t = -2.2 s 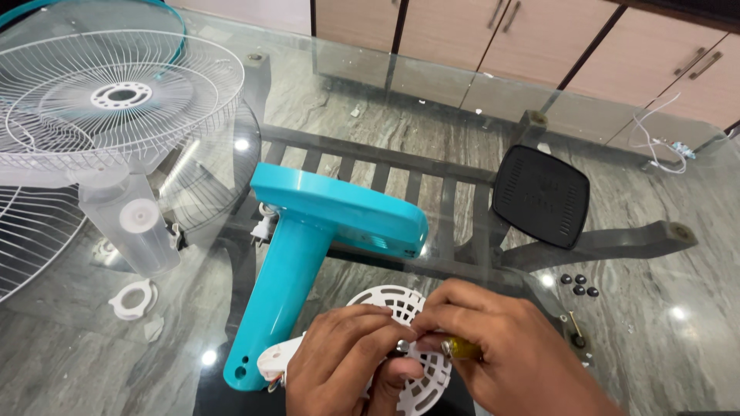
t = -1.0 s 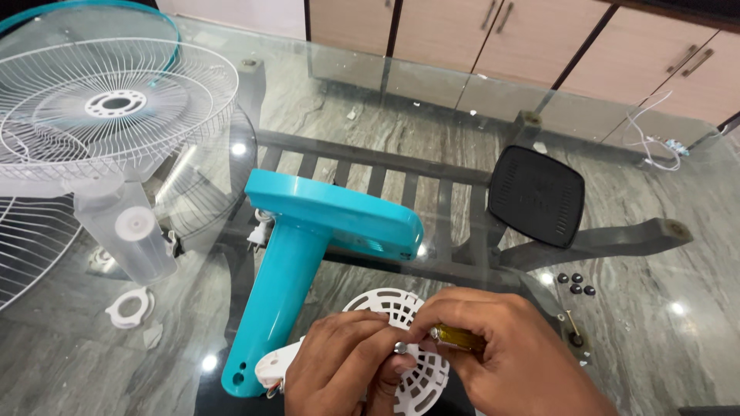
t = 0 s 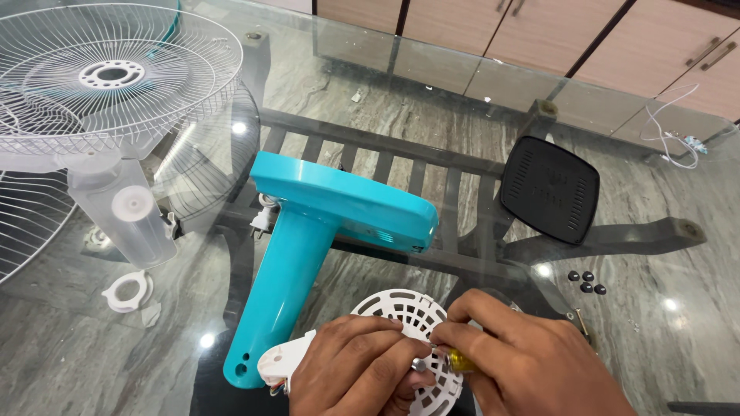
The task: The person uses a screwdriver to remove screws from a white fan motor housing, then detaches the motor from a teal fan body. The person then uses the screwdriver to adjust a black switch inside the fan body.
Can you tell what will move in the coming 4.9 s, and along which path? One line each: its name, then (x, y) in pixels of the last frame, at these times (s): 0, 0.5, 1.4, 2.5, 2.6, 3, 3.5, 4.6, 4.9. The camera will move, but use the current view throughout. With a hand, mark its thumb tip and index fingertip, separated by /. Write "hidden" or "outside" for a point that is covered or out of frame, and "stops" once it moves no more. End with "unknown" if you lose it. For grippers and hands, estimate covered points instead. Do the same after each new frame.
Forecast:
yellow-handled screwdriver: (460, 361) (455, 368) (457, 365) (475, 350) (469, 344) (471, 350) (467, 339) stops
left hand: (435, 364)/(418, 345) (435, 360)/(414, 342) (431, 358)/(412, 340) (435, 357)/(412, 338) (436, 358)/(414, 340) (437, 358)/(416, 338) (429, 352)/(412, 341) stops
right hand: (463, 359)/(446, 333) (460, 362)/(439, 336) (456, 361)/(442, 327) (459, 377)/(429, 333) (447, 365)/(431, 326) (454, 367)/(438, 314) (444, 354)/(442, 303) (443, 355)/(438, 290) (438, 350)/(442, 295)

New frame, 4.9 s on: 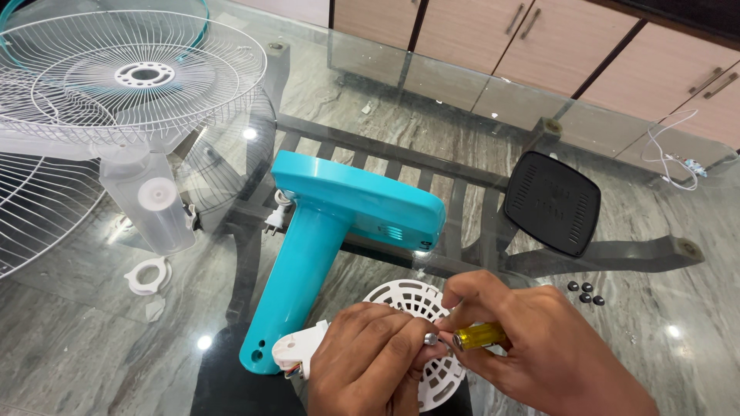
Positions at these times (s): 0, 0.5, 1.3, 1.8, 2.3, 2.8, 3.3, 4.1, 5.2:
yellow-handled screwdriver: (478, 336) (484, 299) (481, 301) (534, 318) (499, 317) (494, 316) (496, 318) (481, 314) (494, 304)
right hand: (446, 345)/(452, 293) (439, 324)/(452, 282) (432, 327)/(433, 270) (537, 321)/(544, 281) (514, 320)/(520, 290) (510, 322)/(515, 291) (509, 327)/(518, 295) (461, 337)/(467, 273) (487, 317)/(488, 277)

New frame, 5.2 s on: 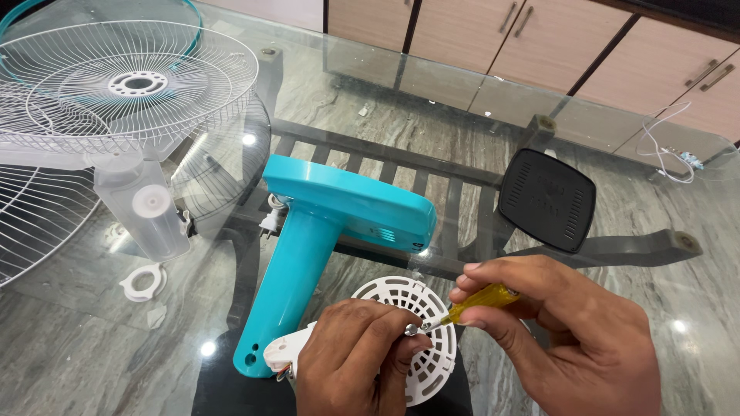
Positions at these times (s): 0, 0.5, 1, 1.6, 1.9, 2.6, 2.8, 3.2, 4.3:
yellow-handled screwdriver: (479, 302) (484, 306) (473, 304) (473, 316) stops
left hand: (427, 333)/(410, 323) (428, 334)/(409, 324) (426, 336)/(410, 323) (435, 337)/(411, 322) (434, 337)/(415, 318) (465, 348)/(437, 305) (464, 325)/(444, 303) (460, 335)/(451, 304) (450, 323)/(451, 290)
right hand: (472, 315)/(472, 275) (472, 312)/(479, 270) (470, 319)/(466, 262) (456, 332)/(478, 294) (452, 339)/(460, 270) (449, 327)/(451, 269) (489, 309)/(474, 271) (467, 333)/(479, 285) (466, 326)/(459, 280)

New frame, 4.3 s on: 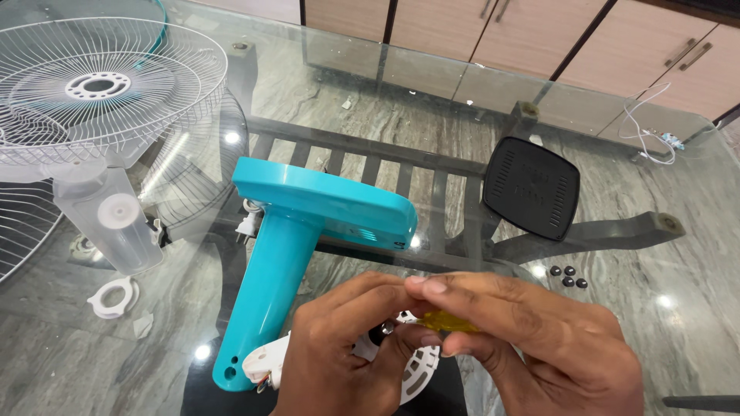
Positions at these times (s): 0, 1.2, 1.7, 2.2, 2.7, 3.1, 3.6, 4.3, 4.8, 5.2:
left hand: (430, 329)/(430, 294) (436, 328)/(434, 309) (438, 330)/(420, 307) (441, 328)/(424, 308) (436, 333)/(426, 314) (448, 338)/(423, 313) (452, 344)/(430, 314) (431, 332)/(436, 307) (437, 335)/(435, 312) (457, 346)/(432, 311)
right hand: (444, 335)/(434, 286) (456, 329)/(459, 275) (446, 326)/(454, 270) (432, 336)/(452, 263) (430, 348)/(456, 287) (432, 349)/(450, 291) (442, 345)/(463, 296) (439, 330)/(456, 287) (457, 319)/(450, 295) (438, 344)/(466, 288)

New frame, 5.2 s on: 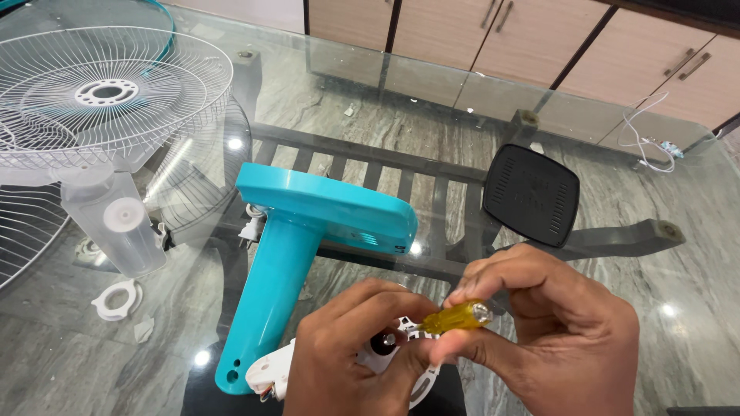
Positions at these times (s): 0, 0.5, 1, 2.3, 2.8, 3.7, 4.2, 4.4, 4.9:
yellow-handled screwdriver: (454, 318) (447, 319) (440, 307) (595, 298) (626, 363) (539, 342) (543, 337) (553, 346) (454, 387)
white fan motor housing: (386, 346) (386, 343) (383, 344) (372, 341) (384, 354) (379, 354) (380, 341) (384, 341) (370, 340)
teal fan body: (293, 243) (293, 243) (293, 243) (293, 243) (293, 243) (296, 242) (296, 270) (295, 273) (296, 280)
left hand: (453, 345)/(430, 310) (433, 335)/(430, 310) (440, 327)/(420, 296) (373, 345)/(376, 322) (392, 338)/(373, 329) (378, 359)/(404, 340) (397, 345)/(391, 314) (401, 349)/(392, 315) (352, 336)/(354, 301)
right hand: (435, 341)/(461, 287) (450, 324)/(454, 290) (433, 332)/(437, 261) (595, 265)/(572, 236) (589, 356)/(593, 345) (516, 342)/(522, 335) (503, 325)/(507, 317) (505, 337)/(495, 325) (407, 375)/(397, 361)

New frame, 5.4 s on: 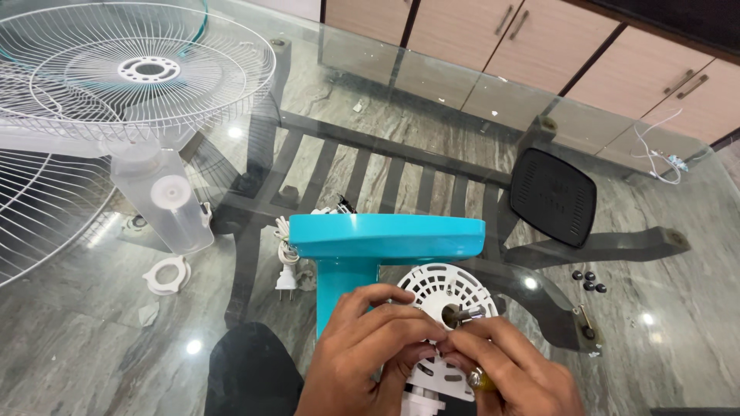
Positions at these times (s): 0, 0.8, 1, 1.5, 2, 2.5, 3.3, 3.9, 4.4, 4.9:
yellow-handled screwdriver: (482, 380) (516, 390) (494, 404) (493, 397) (521, 378) (520, 368) (515, 373) (510, 375) stops
left hand: (429, 349)/(432, 333) (444, 359)/(434, 342) (444, 358)/(434, 341) (443, 359)/(435, 345) (446, 354)/(456, 340) (443, 366)/(445, 357) (441, 381)/(439, 369) (429, 363)/(448, 341) (436, 375)/(445, 352) (441, 359)/(446, 347)
right hand: (466, 360)/(454, 336) (478, 363)/(468, 338) (468, 381)/(447, 353) (457, 366)/(463, 349) (468, 354)/(467, 335) (479, 357)/(480, 342) (470, 361)/(477, 344) (466, 373)/(463, 355) stops

